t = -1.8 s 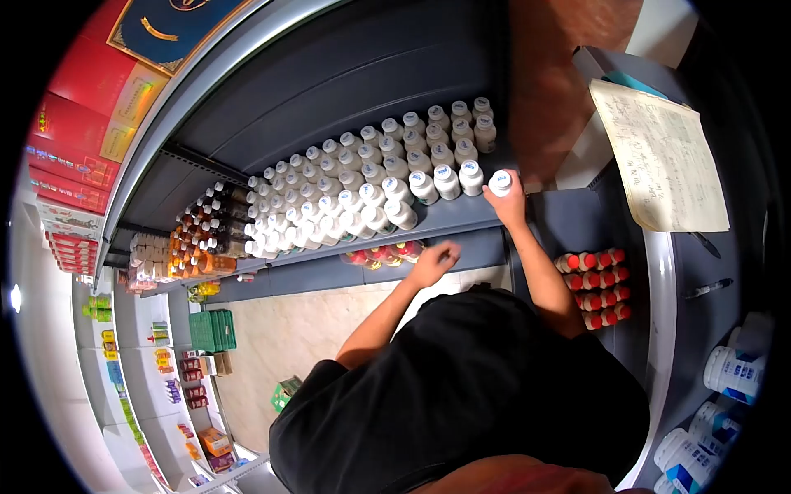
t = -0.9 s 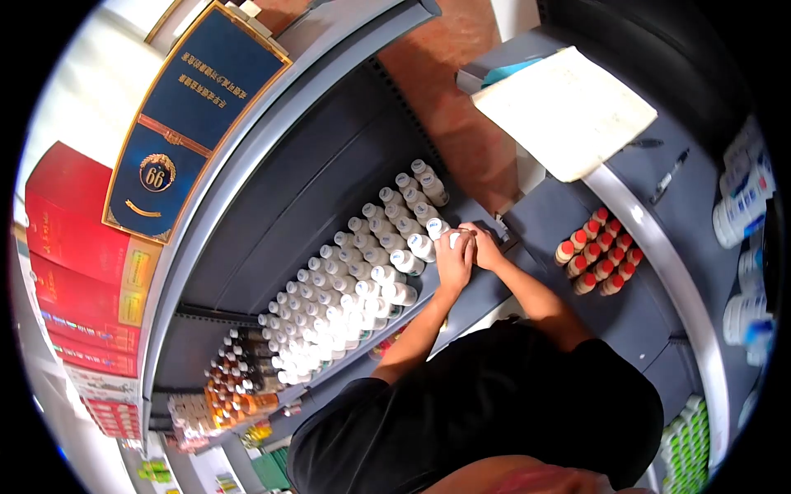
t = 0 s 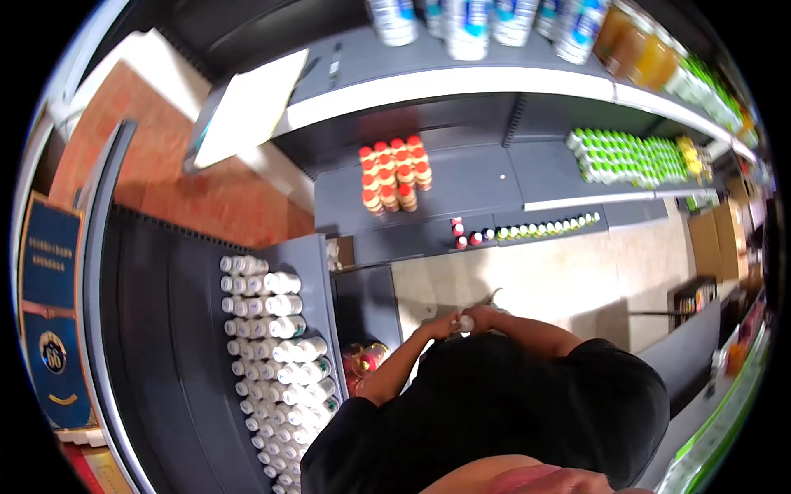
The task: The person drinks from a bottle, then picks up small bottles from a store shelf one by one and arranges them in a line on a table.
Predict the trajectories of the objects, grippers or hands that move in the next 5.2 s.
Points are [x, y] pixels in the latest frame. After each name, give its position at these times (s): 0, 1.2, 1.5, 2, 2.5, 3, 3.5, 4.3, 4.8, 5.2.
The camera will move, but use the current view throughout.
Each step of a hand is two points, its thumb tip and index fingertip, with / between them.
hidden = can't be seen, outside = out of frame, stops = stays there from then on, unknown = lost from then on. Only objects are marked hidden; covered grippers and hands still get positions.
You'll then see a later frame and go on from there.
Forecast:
small white bottle: [465, 324] [597, 334] [615, 333] [651, 290] [670, 267] [688, 266] [699, 278] [726, 300] [728, 334] [726, 344]
left hand: [463, 326]/[458, 322] [610, 334]/[606, 329] [627, 334]/[624, 330] [659, 286]/[655, 286] [679, 262]/[677, 262] [696, 262]/[693, 260] [705, 276]/[702, 274] [730, 299]/[730, 299] [731, 332]/[733, 332] [729, 342]/[730, 344]
right hand: [472, 335]/[464, 320] [595, 344]/[594, 337] [614, 337]/[611, 334] [655, 295]/[650, 293] [671, 272]/[665, 271] [692, 270]/[686, 268] [704, 278]/[698, 278] [726, 299]/[727, 304] [727, 332]/[728, 338] [726, 341]/[726, 348]

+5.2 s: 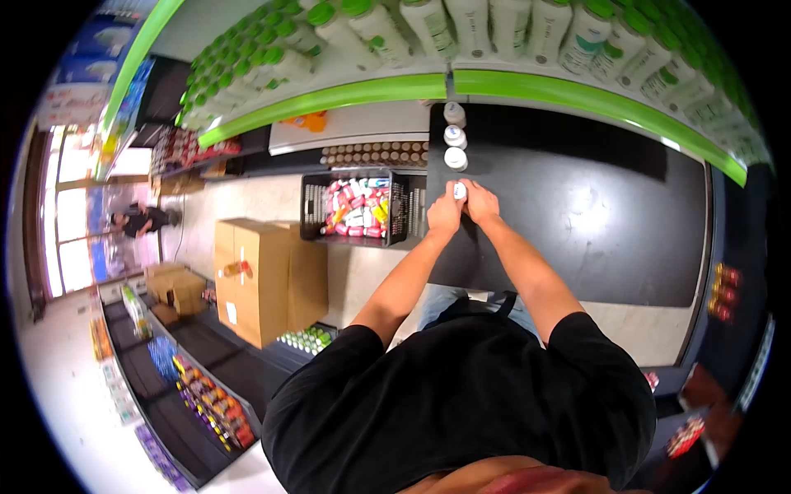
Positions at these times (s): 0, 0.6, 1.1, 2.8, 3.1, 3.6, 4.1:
left hand: [463, 198]/[454, 188] [459, 188]/[447, 171] [472, 242]/[457, 219] [646, 374]/[645, 371] [636, 366]/[634, 361] [701, 324]/[700, 321] [708, 329]/[706, 325]
right hand: [464, 201]/[463, 183] [525, 321]/[524, 323] [504, 363]/[504, 361] [593, 426]/[591, 423] [580, 407]/[578, 405] [668, 403]/[665, 402] [684, 390]/[682, 390]

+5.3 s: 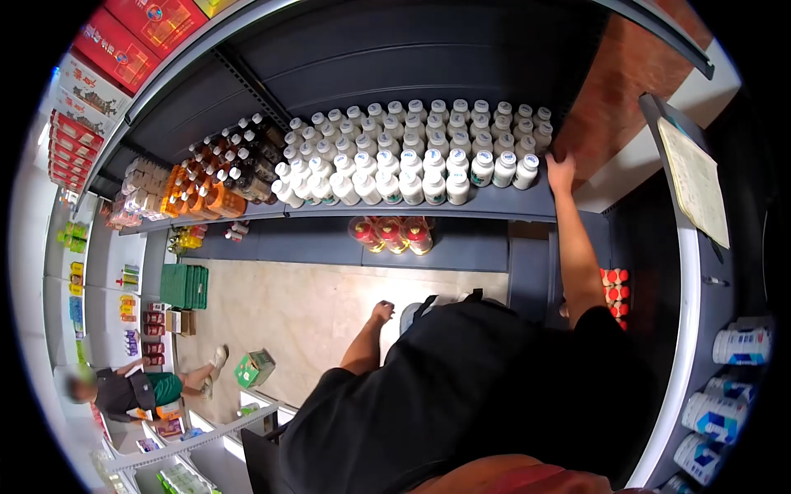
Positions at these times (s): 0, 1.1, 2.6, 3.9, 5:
small white bottle: [543, 136] [555, 184] [511, 218] [406, 435] outside
left hand: [393, 303]/[394, 302] [420, 284]/[420, 284] [518, 231]/[518, 231] [417, 444]/[413, 444] outside
right hand: [550, 155]/[560, 146] [547, 181]/[558, 175] [506, 217]/[509, 208] [411, 436]/[402, 434] outside

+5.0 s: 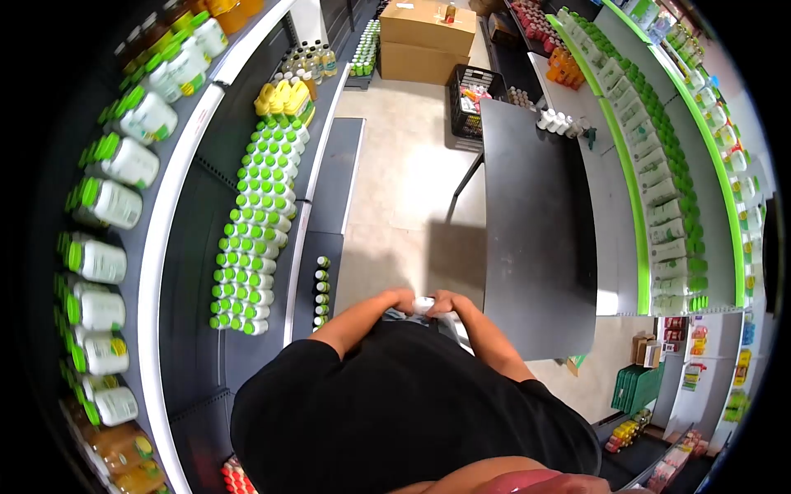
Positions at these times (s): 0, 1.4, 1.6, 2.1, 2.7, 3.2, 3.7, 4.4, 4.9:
small white bottle: [423, 305] [523, 126] [532, 110] [541, 105] [541, 109] [537, 112] [537, 112] hidden hidden
left hand: [408, 319]/[408, 312] [525, 119]/[513, 119] [534, 102]/[524, 101] [544, 104]/[536, 98] [544, 108]/[539, 102] [503, 133]/[498, 133] [501, 172]/[498, 166] [438, 334]/[439, 333] [424, 382]/[426, 379]
right hand: [429, 317]/[427, 306] [532, 127]/[527, 133] [537, 113]/[535, 121] [517, 166]/[514, 169] [483, 187]/[480, 189] [466, 206]/[463, 206] [409, 273]/[407, 271] [361, 237]/[359, 235] [353, 367]/[354, 366]

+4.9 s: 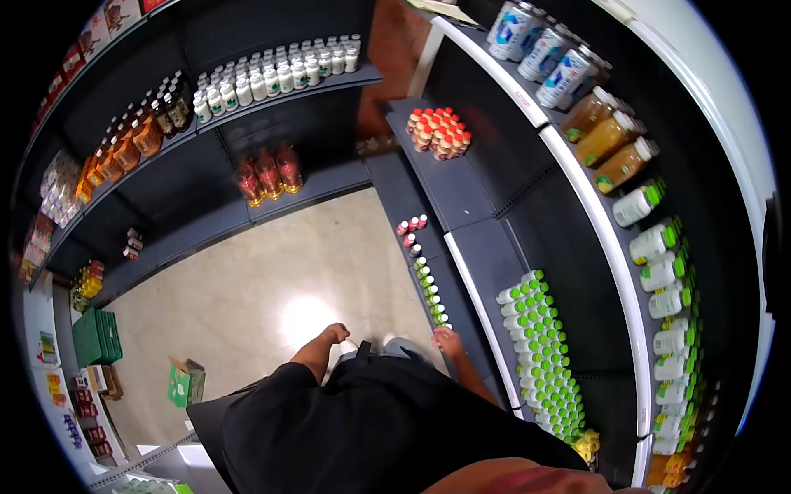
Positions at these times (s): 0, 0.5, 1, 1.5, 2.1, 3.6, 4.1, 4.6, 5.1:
small white bottle: hidden [355, 42] [355, 42] [355, 42] [355, 42] [364, 51] [362, 57] [343, 71] [314, 120]
left hand: [349, 333]/[346, 334] [310, 353]/[310, 351] [303, 242]/[304, 245] [284, 225]/[287, 226] [313, 138]/[313, 142] [304, 168]/[303, 172] [329, 98]/[326, 96] [347, 68]/[341, 64] [323, 110]/[316, 112]
right hand: [436, 331]/[434, 330] [433, 314]/[437, 317] [342, 168]/[339, 170] [345, 149]/[343, 152] [365, 54]/[364, 53] [361, 43]/[364, 39] [361, 48]/[363, 41] [341, 56]/[345, 51] [311, 106]/[313, 105]

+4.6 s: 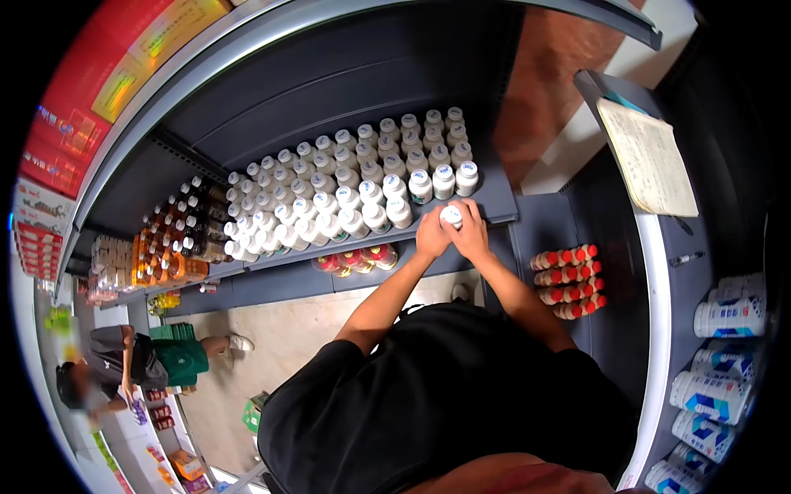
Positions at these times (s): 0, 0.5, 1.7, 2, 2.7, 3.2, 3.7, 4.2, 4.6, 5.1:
small white bottle: [451, 216] [401, 292] [327, 394] [316, 408] [352, 450] [401, 476] outside outside outside outside
left hand: [456, 226]/[447, 210] [413, 303]/[404, 288] [293, 400]/[293, 393] [276, 416]/[283, 412] [330, 470]/[326, 463] outside/[387, 493] outside outside outside outside
right hand: [446, 221]/[455, 204] [393, 299]/[398, 289] [322, 399]/[320, 395] [311, 412]/[313, 408] [353, 462]/[353, 454] [409, 491]/[406, 486] outside outside outside outside

